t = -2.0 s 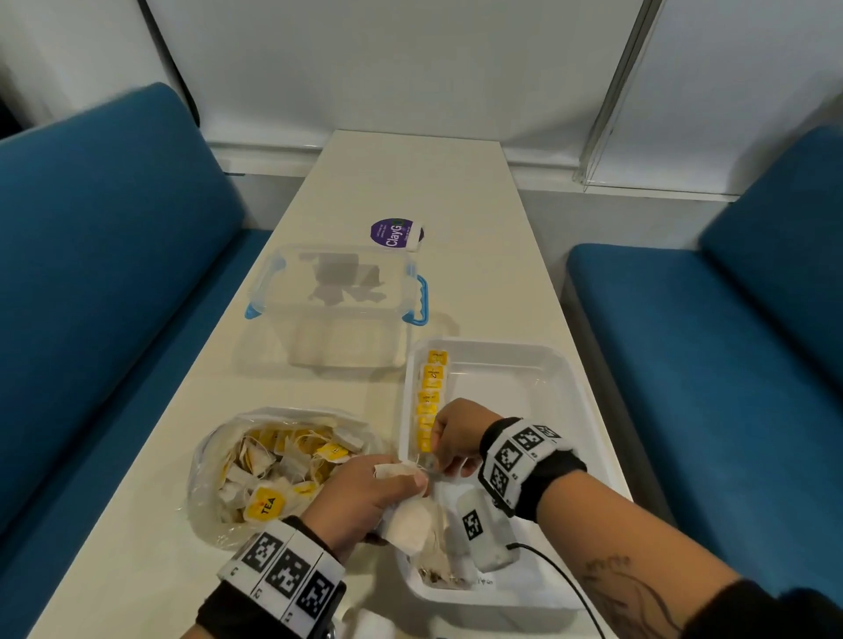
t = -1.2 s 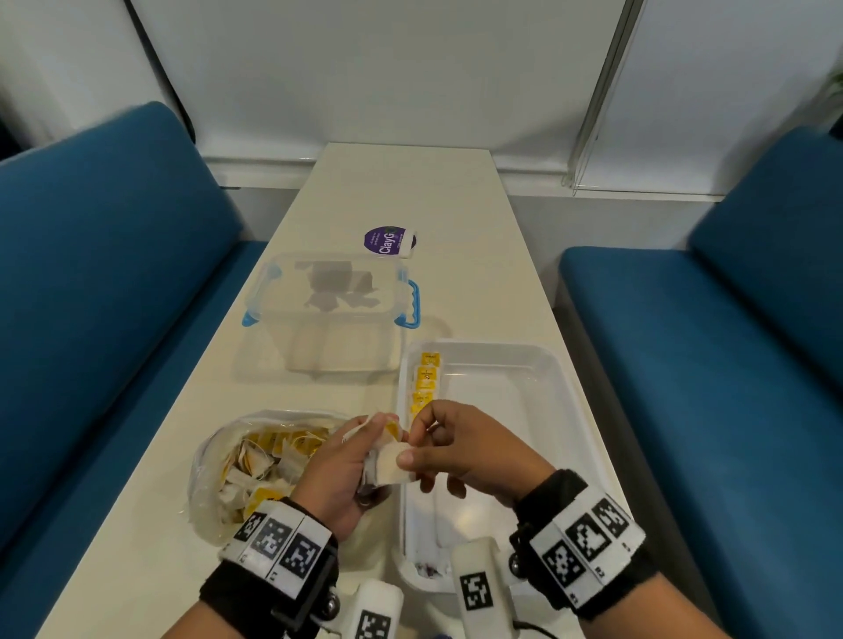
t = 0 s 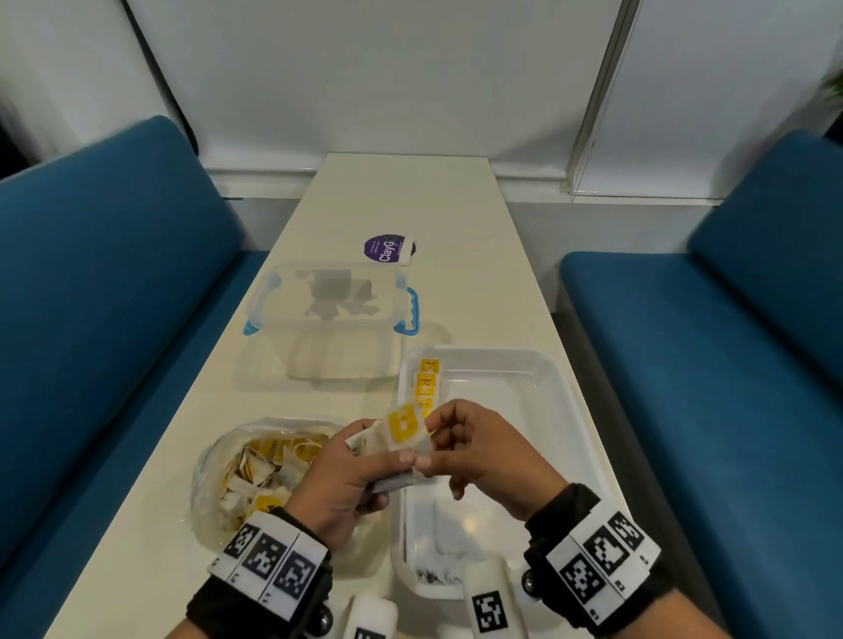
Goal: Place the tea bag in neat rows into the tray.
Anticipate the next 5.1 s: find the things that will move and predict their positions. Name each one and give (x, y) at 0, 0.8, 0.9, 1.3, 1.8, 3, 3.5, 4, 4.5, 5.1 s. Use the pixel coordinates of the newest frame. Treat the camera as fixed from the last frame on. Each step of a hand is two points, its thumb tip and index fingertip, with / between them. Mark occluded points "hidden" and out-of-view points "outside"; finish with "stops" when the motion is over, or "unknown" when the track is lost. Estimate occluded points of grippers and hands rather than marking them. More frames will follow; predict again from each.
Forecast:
small bunch of tea bags: (379, 458) (382, 470) (383, 473) (393, 494) (394, 495) (385, 454) (387, 452) (385, 454) (384, 457) (390, 477)
yellow-tagged tea bag: (406, 431) (419, 434) (437, 432) (436, 462) (422, 466) hidden hidden (420, 457) stops
yellow-tagged tea bag: hidden hidden hidden hidden hidden (401, 445) (422, 450) (447, 452) (419, 453) (431, 480)
left hand: (423, 461)/(405, 433) (413, 467)/(396, 455) (415, 473)/(405, 459) (414, 494)/(414, 489) (416, 495)/(412, 486) (397, 427)/(416, 430) (424, 463)/(399, 441) (407, 440)/(400, 433) (418, 467)/(404, 443) (405, 473)/(409, 470)
right hand: (410, 464)/(422, 431) (433, 461)/(444, 448) (454, 455)/(462, 441) (456, 473)/(449, 465) (437, 479)/(433, 479) (386, 483)/(414, 464) (416, 443)/(427, 454) (454, 430)/(454, 450) (419, 481)/(443, 459) (452, 508)/(441, 501)

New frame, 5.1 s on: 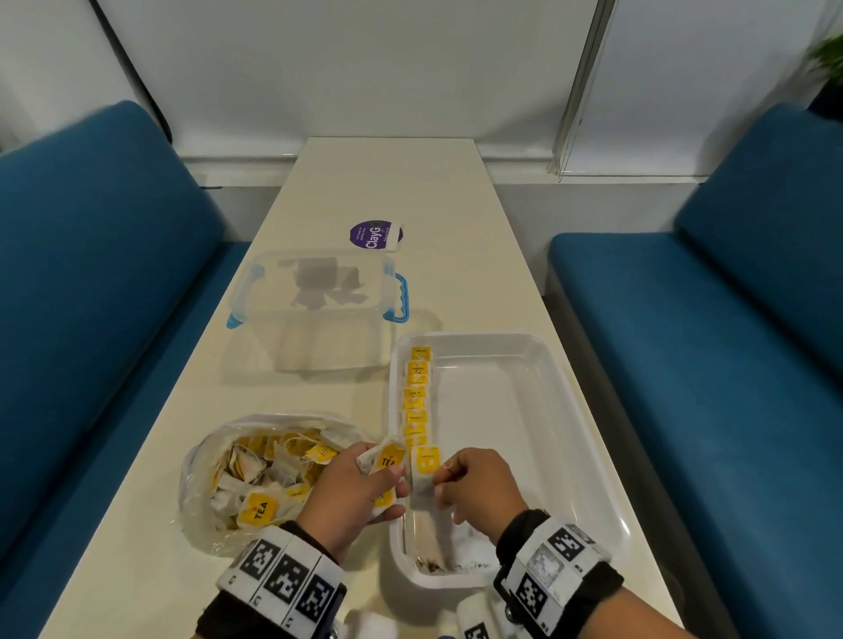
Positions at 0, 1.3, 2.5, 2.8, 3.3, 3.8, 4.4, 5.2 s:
small bunch of tea bags: (385, 468) (367, 466) (358, 471) (375, 479) (377, 473) (379, 462) (374, 480) hidden
yellow-tagged tea bag: hidden (416, 412) (457, 447) (425, 474) (419, 483) hidden hidden hidden
yellow-tagged tea bag: hidden hidden hidden hidden hidden (384, 484) (395, 505) (416, 457)
left hand: (400, 463)/(404, 459) (377, 423)/(389, 434) (392, 464)/(391, 454) (405, 475)/(407, 467) (401, 445)/(412, 461) (377, 418)/(410, 445) (379, 438)/(412, 451) (418, 473)/(412, 454)
right hand: (449, 495)/(437, 489) (425, 389)/(428, 397) (459, 469)/(473, 470) (434, 491)/(446, 489) (429, 487)/(425, 487) (385, 490)/(401, 454) (382, 513)/(402, 502) (410, 484)/(437, 440)

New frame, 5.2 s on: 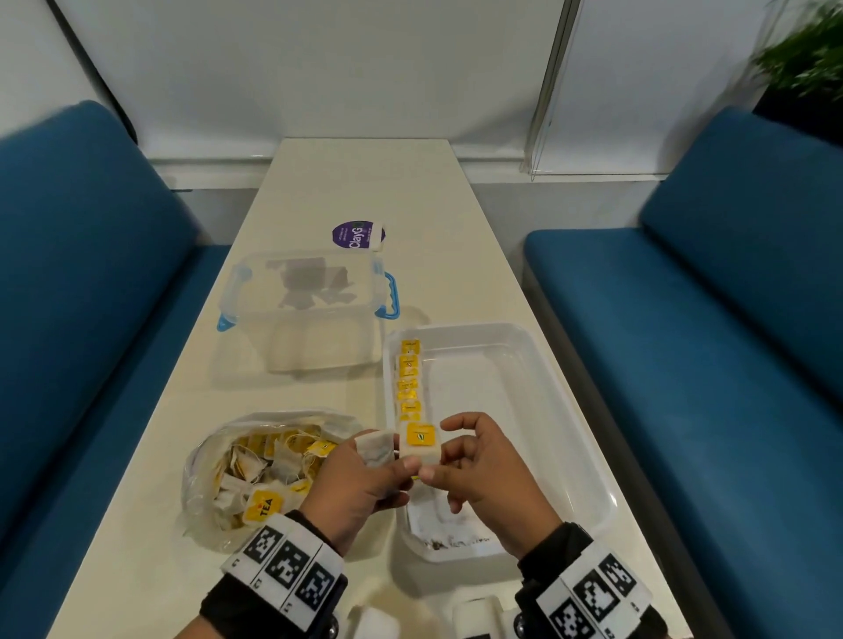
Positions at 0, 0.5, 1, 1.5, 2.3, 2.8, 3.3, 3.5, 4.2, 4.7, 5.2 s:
clear plastic bag of tea bags: (269, 477) (269, 477) (269, 477) (269, 477) (269, 477) (269, 477) (269, 477) (269, 477) (287, 483) stops
yellow-tagged tea bag: (420, 444) (427, 484) (421, 490) (424, 490) (424, 490) (424, 490) (424, 490) (424, 490) hidden hidden hidden
yellow-tagged tea bag: (375, 448) (377, 457) (380, 463) (388, 473) (435, 469) (432, 452) (438, 486) (426, 511) stops
left hand: (422, 459)/(414, 443) (400, 453)/(409, 445) (391, 445)/(410, 451) (380, 421)/(421, 450) (452, 481)/(436, 468) (430, 471)/(413, 465) (396, 507)/(419, 481) (402, 517)/(418, 480) (257, 446)/(263, 436) (230, 521)/(227, 467) (225, 529)/(219, 457)
right hand: (415, 470)/(438, 428) (441, 499)/(443, 490) (437, 499)/(431, 495) (438, 480)/(402, 459) (443, 449)/(448, 460) (436, 482)/(458, 453) (471, 509)/(456, 502) (454, 513)/(443, 522) (330, 474)/(329, 436) (281, 523)/(249, 507) (269, 530)/(252, 515)

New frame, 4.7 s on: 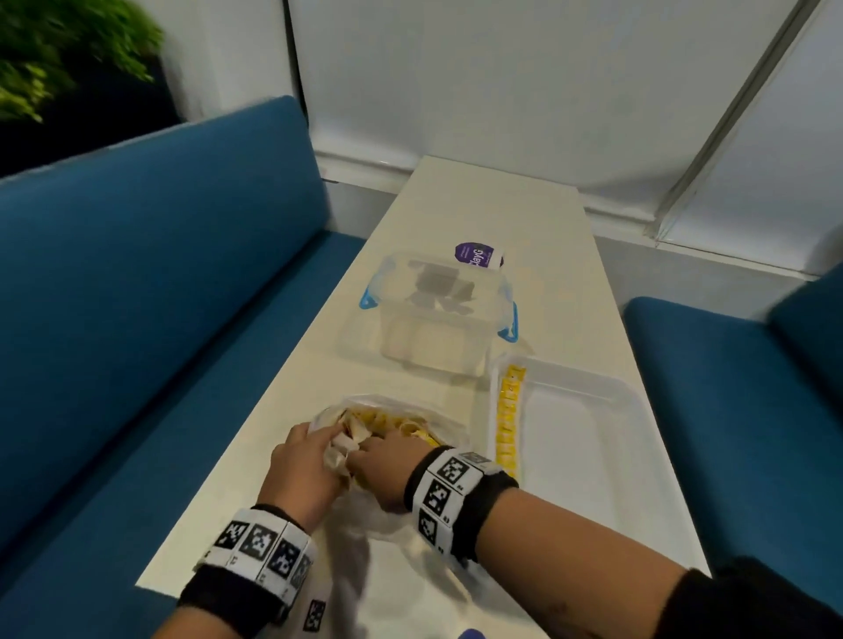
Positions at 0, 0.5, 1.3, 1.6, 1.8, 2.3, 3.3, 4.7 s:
white plastic tray: (580, 455) (580, 455) (580, 455) (580, 455) (580, 455) (571, 477) stops
large handful of tea bags: hidden hidden (352, 446) (395, 396) (456, 362) (607, 393) (560, 416) (535, 447)
left hand: (338, 471)/(343, 424) (333, 476)/(340, 413) (341, 463)/(343, 417) (345, 443)/(342, 404) (402, 452)/(407, 425) (529, 572)/(533, 554) (592, 389)/(592, 398) (544, 406)/(564, 420)
right hand: (381, 489)/(354, 465) (367, 491)/(351, 473) (375, 444)/(356, 424) (418, 401)/(403, 377) (468, 374)/(463, 344) (612, 408)/(609, 376) (561, 421)/(559, 381) (571, 404)/(585, 413)

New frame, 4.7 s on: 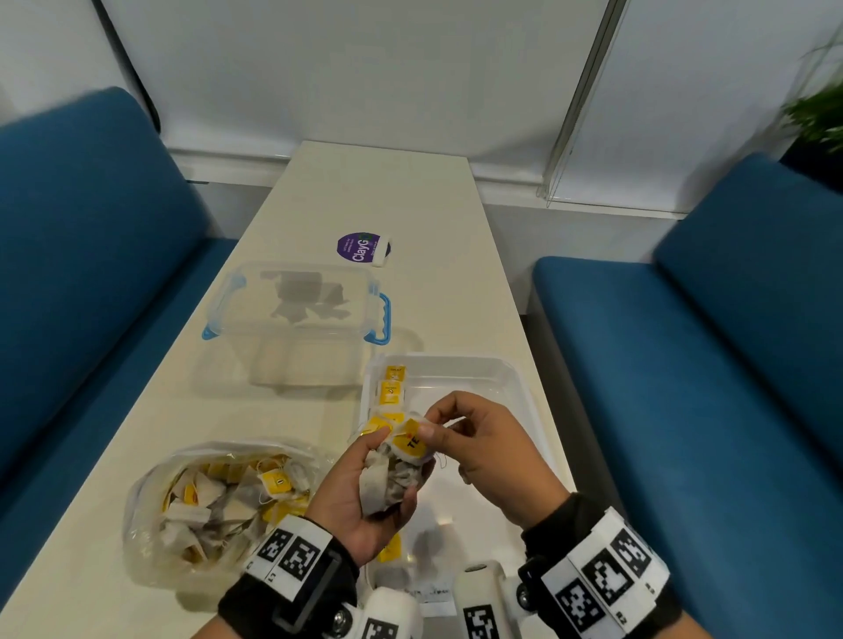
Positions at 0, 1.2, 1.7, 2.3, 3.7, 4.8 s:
large handful of tea bags: (391, 470) (362, 448) (379, 446) (366, 457) (350, 477) (407, 442)
yellow-tagged tea bag: (410, 440) (416, 372) (408, 405) (434, 367) (422, 375) (422, 375)
yellow-tagged tea bag: hidden (380, 425) (397, 426) (379, 429) (367, 451) (424, 424)
left hand: (394, 423)/(423, 431) (358, 415)/(384, 426) (377, 414)/(401, 423) (361, 427)/(384, 432) (352, 445)/(378, 453) (407, 441)/(430, 415)
right hand: (413, 420)/(425, 429) (422, 369)/(418, 374) (403, 433)/(418, 409) (433, 383)/(456, 370) (453, 554)/(454, 532) (463, 437)/(454, 442)

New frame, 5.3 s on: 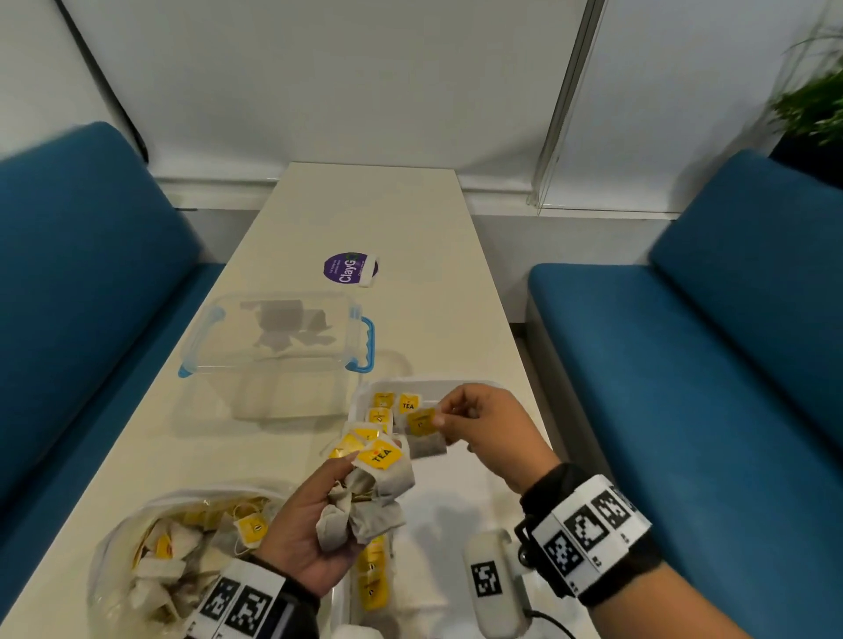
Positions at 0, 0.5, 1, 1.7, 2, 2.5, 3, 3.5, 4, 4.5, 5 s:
large handful of tea bags: (365, 487) (358, 496) (362, 513) (376, 516) (374, 512) (366, 508) (362, 500) (364, 507) (359, 514) stops
yellow-tagged tea bag: (424, 431) (431, 383) (404, 426) (397, 420) stops
yellow-tagged tea bag: (385, 464) (373, 469) (377, 484) (410, 515) (404, 514) (402, 519) (423, 456) (387, 457) (403, 417) (401, 435) (394, 440)
yellow-tagged tea bag: hidden hidden (378, 550) (412, 575) (416, 602) stops
left hand: (365, 469)/(397, 436) (355, 490)/(382, 463) (362, 483)/(381, 471) (390, 485)/(406, 478) (391, 485)/(403, 486) (387, 478)/(390, 480) (377, 468)/(373, 473) (398, 489)/(407, 471) (376, 494)/(384, 482) (379, 497)/(381, 485) (383, 496)/(390, 488)
right hand: (432, 420)/(438, 419) (450, 379)/(443, 376) (417, 417)/(417, 419) (399, 471)/(415, 460) (406, 523)/(407, 481) (409, 511)/(419, 498) (431, 442)/(438, 445) (393, 480)/(409, 446) (417, 435)/(430, 418) (414, 445)/(415, 434) (428, 576)/(437, 542)

